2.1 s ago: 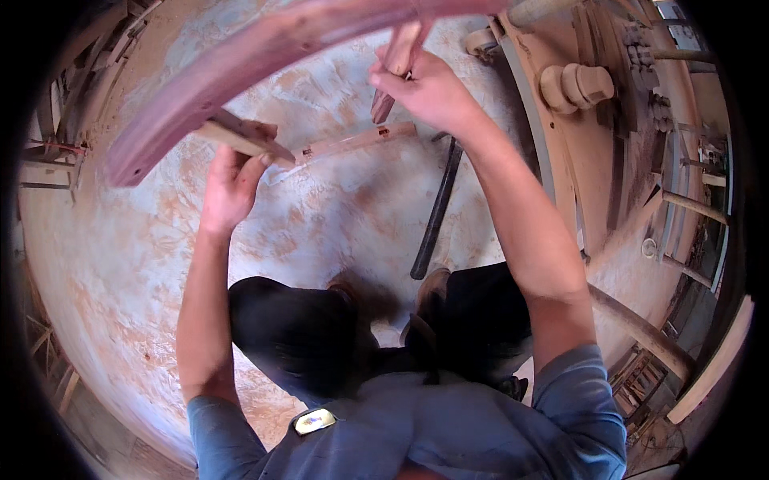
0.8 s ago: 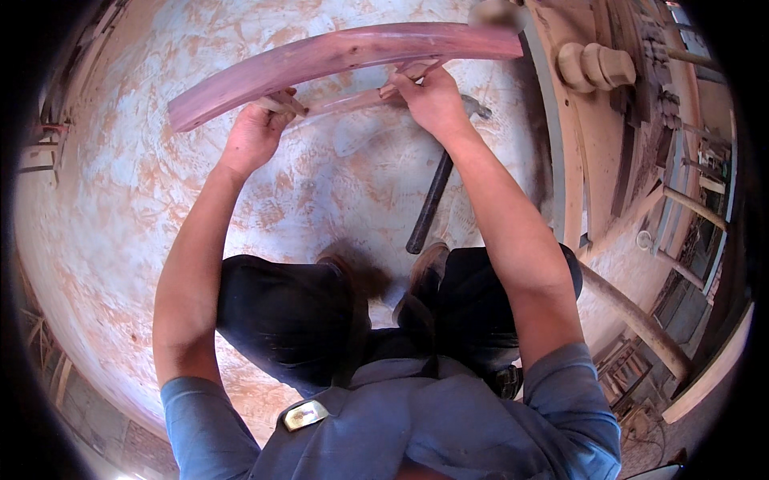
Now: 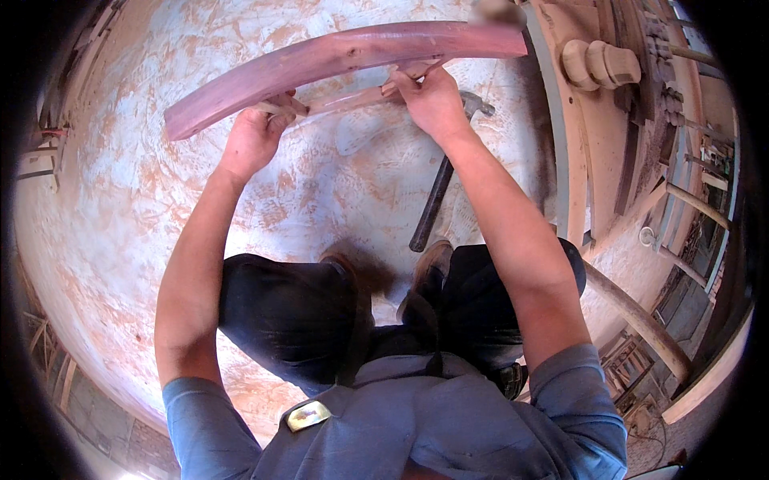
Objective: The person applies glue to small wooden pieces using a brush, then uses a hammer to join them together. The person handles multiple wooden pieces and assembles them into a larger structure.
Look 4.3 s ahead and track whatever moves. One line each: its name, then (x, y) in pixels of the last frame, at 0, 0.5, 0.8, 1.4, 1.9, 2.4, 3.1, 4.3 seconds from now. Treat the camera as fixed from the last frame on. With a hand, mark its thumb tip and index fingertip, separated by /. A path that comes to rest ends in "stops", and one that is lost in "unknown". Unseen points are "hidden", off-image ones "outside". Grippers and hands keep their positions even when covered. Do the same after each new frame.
curved reddish wooden rail with two slats: (336, 54) (335, 55) (353, 53) (366, 74) (361, 65) (368, 68) (367, 80) (371, 80)
claw hammer with black handle: (443, 175) (443, 175) (443, 175) (445, 164) (473, 170) (580, 163) (571, 170) (523, 165)
left hand: (293, 117)/(297, 97) (303, 181)/(302, 163) (367, 72)/(361, 28) (374, 96)/(358, 66) (368, 82)/(354, 65) (366, 86)/(350, 70) (367, 93)/(351, 77) (381, 95)/(362, 79)
right hand: (393, 79)/(403, 71) (392, 76)/(395, 77) (394, 77)/(398, 82) (432, 160)/(453, 161) (469, 144)/(468, 154) (559, 222)/(564, 184) (560, 233)/(558, 202) (530, 213)/(531, 208)

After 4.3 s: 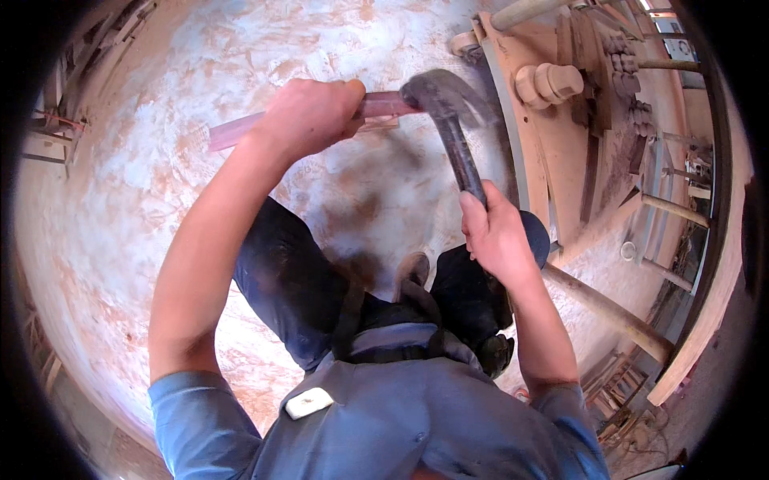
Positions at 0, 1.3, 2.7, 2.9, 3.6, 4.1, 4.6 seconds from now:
curved reddish wooden rail with two slats: (348, 108) (296, 110) (296, 114) (294, 111) (295, 117) (293, 114) (297, 119)
claw hammer with black handle: (465, 168) (348, 194) (349, 193) (361, 198) (391, 155) (434, 143) (377, 165)
left hand: (355, 119)/(342, 108) (272, 134)/(267, 120) (278, 137)/(269, 125) (278, 138)/(267, 125) (275, 139)/(265, 128) (277, 143)/(263, 128) (277, 145)/(261, 116)
right hand: (469, 201)/(475, 202) (333, 163)/(344, 174) (339, 167)/(350, 178) (359, 187)/(373, 200) (414, 202)/(418, 183) (408, 206)/(410, 183) (397, 187)/(410, 180)

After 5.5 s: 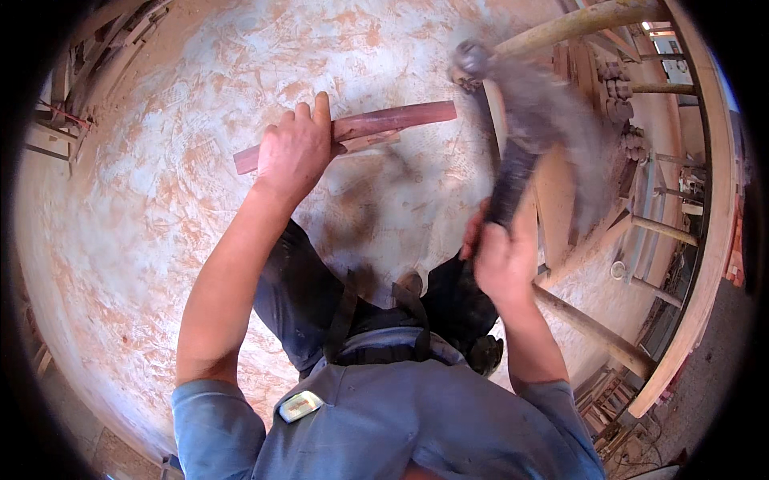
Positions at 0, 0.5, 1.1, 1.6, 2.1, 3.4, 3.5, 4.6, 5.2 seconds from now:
curved reddish wooden rail with two slats: (346, 127) (327, 129) (328, 129) (309, 136) (350, 126) (345, 127) (348, 127) (361, 115) (72, 170)
straight wooden rail with mortises: (358, 144) (358, 144) (358, 144) (358, 144) (358, 144) (358, 144) (358, 144) (364, 158) (333, 114)
claw hammer with black handle: (514, 174) (435, 175) (365, 181) (370, 181) (369, 181) (361, 178) (365, 175) (527, 224) (672, 353)
left hand: (334, 142)/(318, 99) (288, 152)/(274, 115) (280, 163)/(262, 144) (276, 166)/(260, 142) (282, 162)/(264, 111) (282, 171)/(258, 108) (283, 173)/(259, 108) (337, 140)/(324, 121) (91, 212)/(94, 212)
right hand: (478, 216)/(474, 215) (431, 202)/(440, 202) (380, 210)/(392, 202) (377, 216)/(393, 206) (381, 208)/(396, 204) (372, 209)/(391, 207) (374, 206)/(392, 204) (509, 275)/(506, 256) (691, 315)/(688, 299)

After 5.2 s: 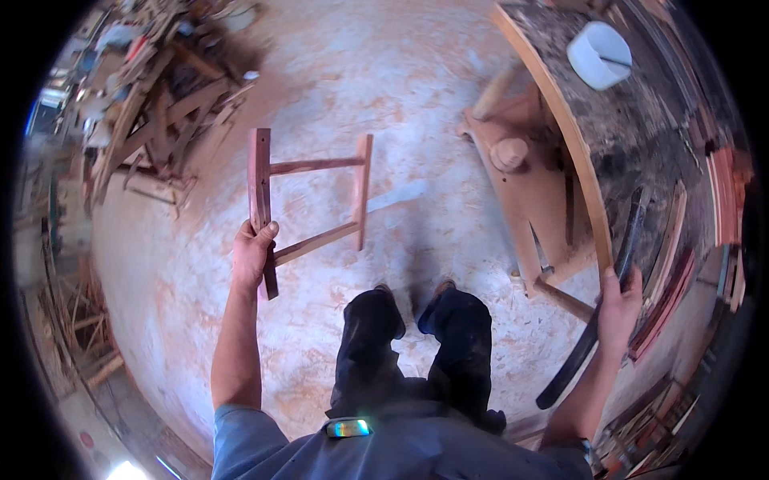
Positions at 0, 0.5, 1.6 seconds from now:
curved reddish wooden rail with two slats: (262, 210) (151, 301) (141, 339)
straight wooden rail with mortises: (363, 192) (311, 144) (177, 275)
claw hammer with black handle: (607, 306) (613, 272) hidden
left hand: (276, 225)/(271, 226) (160, 326)/(179, 306) (135, 343)/(157, 334)
right hand: (611, 270)/(621, 261) (619, 220)/(631, 220) (221, 229)/(248, 235)

